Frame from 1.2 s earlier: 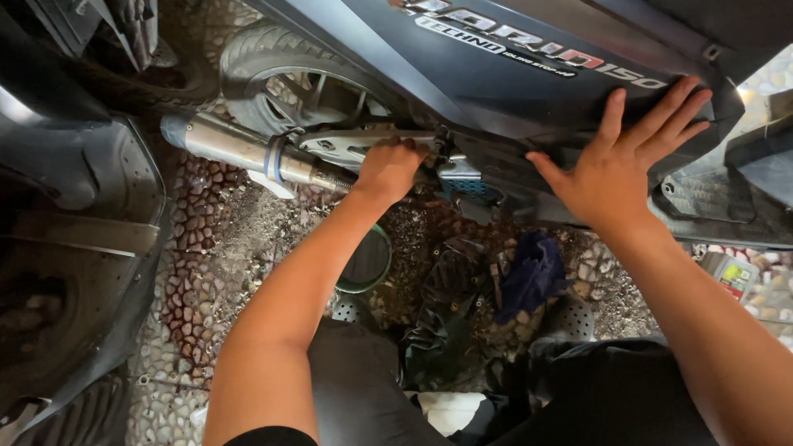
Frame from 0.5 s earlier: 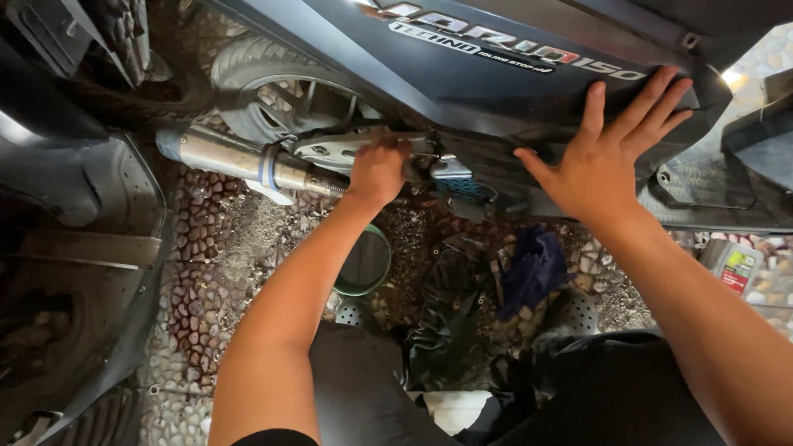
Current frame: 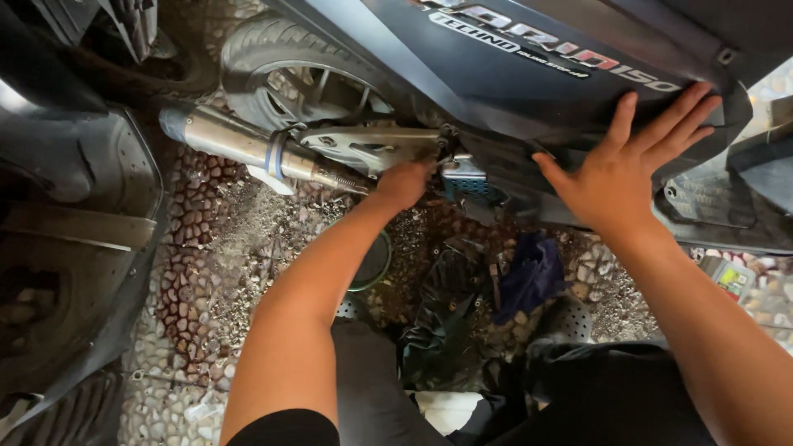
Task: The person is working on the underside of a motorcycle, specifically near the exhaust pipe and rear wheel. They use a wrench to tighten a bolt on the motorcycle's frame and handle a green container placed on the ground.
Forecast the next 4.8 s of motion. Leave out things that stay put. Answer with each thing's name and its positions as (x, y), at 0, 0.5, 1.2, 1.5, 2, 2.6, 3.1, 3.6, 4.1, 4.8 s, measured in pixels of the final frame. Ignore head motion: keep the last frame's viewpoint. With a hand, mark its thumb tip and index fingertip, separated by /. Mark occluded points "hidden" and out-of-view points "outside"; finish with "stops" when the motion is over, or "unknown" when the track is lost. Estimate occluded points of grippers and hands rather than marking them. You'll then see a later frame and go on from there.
metal ring wrench: (435, 162) (424, 163) (438, 162) (435, 156) (430, 154) (423, 174) (430, 188) (422, 173) (432, 191) (439, 199)
left hand: (421, 176)/(433, 164) (405, 172)/(416, 173) (416, 163)/(431, 153) (403, 162)/(419, 146) (405, 165)/(421, 147) (417, 184)/(422, 180) (416, 190)/(427, 183) (386, 187)/(406, 168) (428, 210)/(423, 223) (420, 207)/(434, 249)
right hand: (555, 171)/(634, 105) (558, 170)/(631, 109) (553, 174)/(638, 110) (550, 172)/(631, 111) (549, 171)/(627, 110) (549, 176)/(623, 118) (548, 177)/(621, 121) (549, 174)/(623, 117) (551, 172)/(643, 112) (552, 169)/(632, 108)

